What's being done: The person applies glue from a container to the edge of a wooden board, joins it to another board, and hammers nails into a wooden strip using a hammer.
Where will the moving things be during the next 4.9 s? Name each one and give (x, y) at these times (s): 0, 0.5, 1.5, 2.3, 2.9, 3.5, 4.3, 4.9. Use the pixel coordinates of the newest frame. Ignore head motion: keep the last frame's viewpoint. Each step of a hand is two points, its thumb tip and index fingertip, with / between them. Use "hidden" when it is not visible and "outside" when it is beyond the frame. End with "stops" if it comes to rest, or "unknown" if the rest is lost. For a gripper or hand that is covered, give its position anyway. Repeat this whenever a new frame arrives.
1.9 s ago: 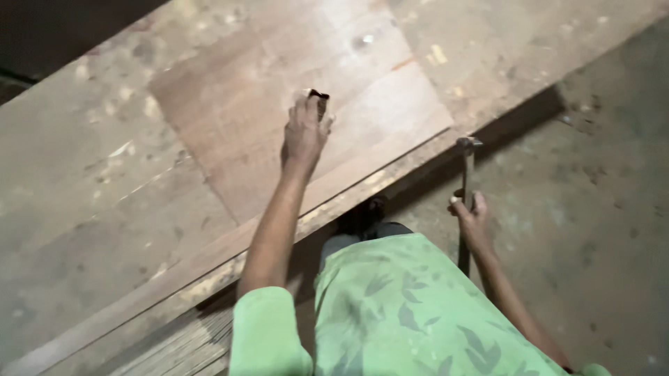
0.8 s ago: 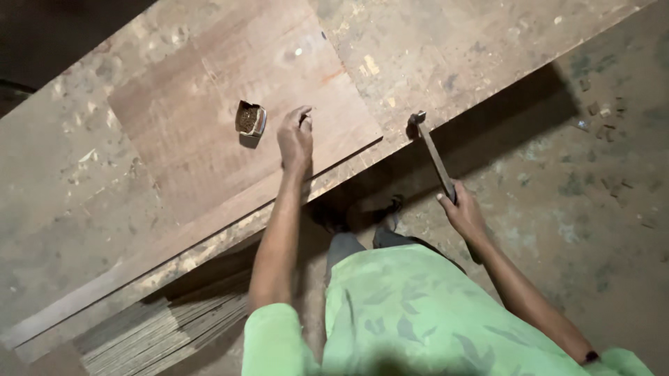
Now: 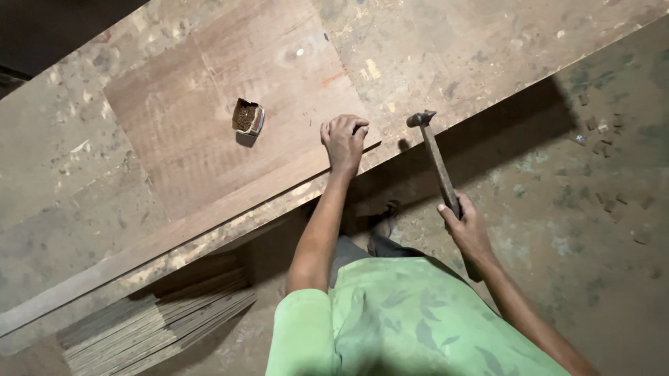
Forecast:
hammer with wooden handle: (441, 172) (410, 149) (401, 157) (407, 161) (442, 161) (353, 185) (264, 216) (284, 217)
left hand: (367, 129)/(368, 126) (368, 127)/(366, 124) (360, 131)/(355, 126) (361, 133)/(356, 127) (311, 135)/(305, 127) (284, 196)/(282, 186) (223, 217)/(220, 214) (243, 205)/(236, 194)
right hand: (442, 209)/(446, 199) (423, 184)/(424, 154) (419, 194)/(415, 161) (434, 201)/(423, 166) (444, 194)/(451, 164) (372, 218)/(369, 190) (293, 246)/(281, 221) (304, 247)/(298, 214)

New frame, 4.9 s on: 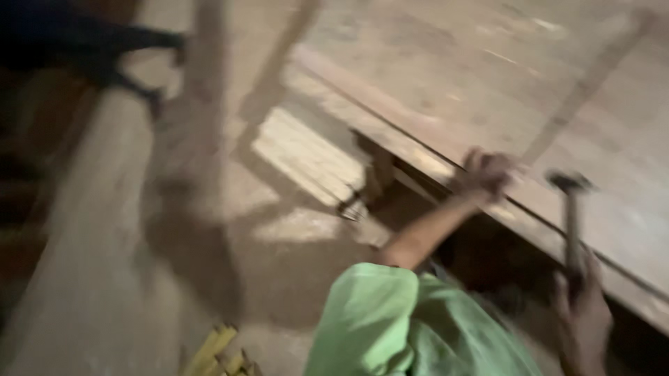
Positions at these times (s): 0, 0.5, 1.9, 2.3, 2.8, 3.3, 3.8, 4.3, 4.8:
hammer with wooden handle: (573, 232) (528, 198) (504, 201) (506, 201) (526, 204) outside outside outside outside
left hand: (501, 167)/(506, 153) (479, 148)/(473, 141) (467, 144)/(458, 139) (469, 144)/(460, 140) (464, 139)/(455, 130) (606, 217)/(650, 192) outside (657, 127)/(660, 126) outside
right hand: (556, 270)/(592, 246) (541, 256)/(548, 222) (513, 245)/(522, 223) (515, 245)/(530, 218) (523, 261)/(540, 233) outside outside outside outside

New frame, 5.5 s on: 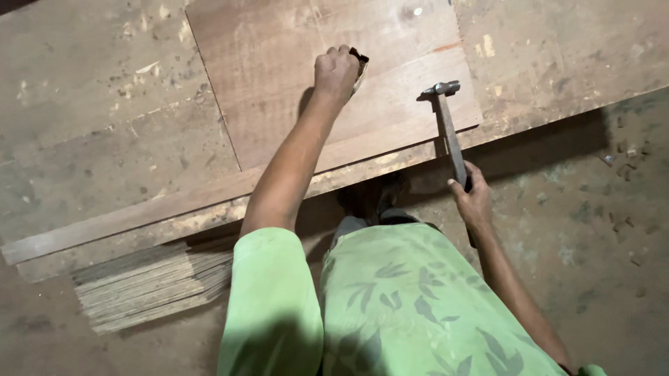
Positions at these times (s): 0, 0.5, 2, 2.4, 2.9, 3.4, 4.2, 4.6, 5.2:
hammer with wooden handle: (453, 146) (456, 147) (440, 172) (445, 167) (455, 168) (416, 146) (412, 139) (431, 156) (440, 161)
left hand: (344, 69)/(344, 67) (350, 63)/(340, 56) (325, 140)/(327, 133) (349, 125)/(350, 116) (360, 116)/(359, 113) (362, 119)/(360, 116) (361, 122)/(352, 107) (359, 135)/(352, 102) (361, 133)/(348, 114)
right hand: (452, 180)/(464, 161) (453, 183)/(466, 165) (445, 201)/(454, 192) (447, 196)/(456, 185) (453, 206)/(462, 190) (434, 184)/(435, 154) (438, 180)/(432, 149) (445, 189)/(449, 163) (451, 189)/(458, 166)

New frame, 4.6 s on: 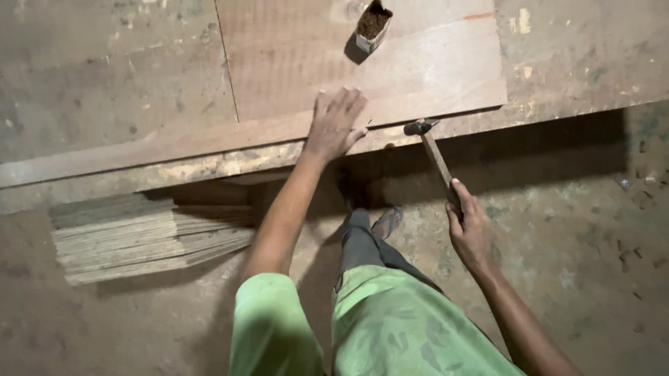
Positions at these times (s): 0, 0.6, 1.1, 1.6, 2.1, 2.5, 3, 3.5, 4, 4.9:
hammer with wooden handle: (440, 169) (448, 175) (439, 179) (441, 181) (440, 181) (447, 181) (445, 179) (433, 167) (401, 160) (406, 153)
left hand: (366, 135)/(365, 99) (369, 134)/(359, 112) (368, 123)/(369, 111) (369, 136)/(370, 108) (373, 139)/(373, 100) (364, 133)/(357, 96) (362, 134)/(357, 90) (357, 141)/(352, 96) (348, 134)/(353, 97) (353, 140)/(351, 100)
right hand: (449, 206)/(457, 180) (455, 207)/(466, 183) (447, 210)/(462, 187) (450, 214)/(463, 191) (449, 216)/(461, 192) (450, 214)/(463, 191) (450, 213)/(464, 188) (444, 204)/(458, 174) (421, 200)/(419, 171) (428, 193)/(425, 167)

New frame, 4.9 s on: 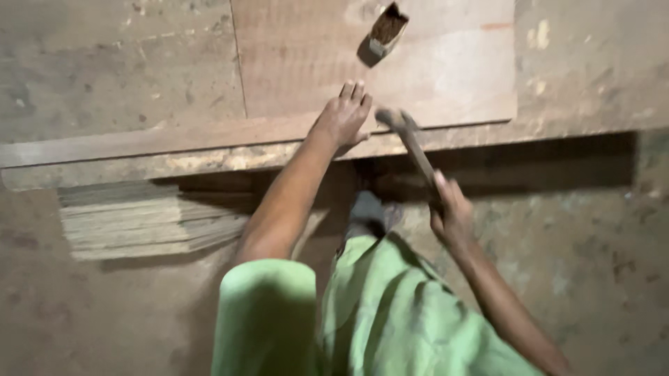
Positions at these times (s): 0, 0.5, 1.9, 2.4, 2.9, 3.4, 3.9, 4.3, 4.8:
hammer with wooden handle: (419, 158) (453, 194) (466, 170) (463, 174) (475, 179) (478, 178) (481, 177) (502, 195) (506, 192)
left hand: (366, 140)/(367, 100) (367, 144)/(365, 101) (378, 62)/(387, 46) (383, 51)/(385, 46) (370, 69)/(370, 59) (340, 78)/(342, 69) (358, 81)/(356, 76) (353, 145)/(357, 138) (414, 118)/(416, 113)
right hand: (439, 199)/(438, 173) (442, 206)/(440, 176) (458, 200)/(481, 176) (452, 204)/(474, 182) (459, 205)/(480, 184) (466, 206)/(487, 185) (469, 206)/(491, 184) (486, 216)/(510, 198) (489, 215)/(514, 195)

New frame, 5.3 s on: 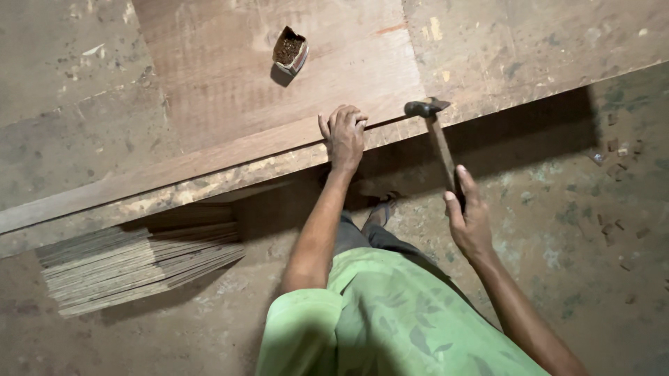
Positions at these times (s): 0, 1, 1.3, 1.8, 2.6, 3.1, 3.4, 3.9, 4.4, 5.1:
hammer with wooden handle: (446, 160) (397, 140) (395, 155) (403, 147) (414, 158) (425, 166) (414, 160) (402, 187) (377, 196) (331, 186)
left hand: (366, 122)/(365, 117) (346, 119)/(339, 106) (349, 121)/(340, 107) (348, 123)/(339, 109) (296, 63)/(297, 57) (313, 58)/(311, 53) (276, 54)/(268, 52) (243, 184)/(243, 177) (285, 160)/(284, 157) (284, 160)/(284, 156)
right hand: (447, 196)/(461, 166) (424, 190)/(420, 161) (420, 192)/(414, 163) (421, 195)/(417, 168) (419, 196)/(425, 167) (423, 199)/(435, 170) (413, 191)/(426, 163) (404, 216)/(415, 187) (379, 230)/(391, 202) (350, 224)/(347, 197)

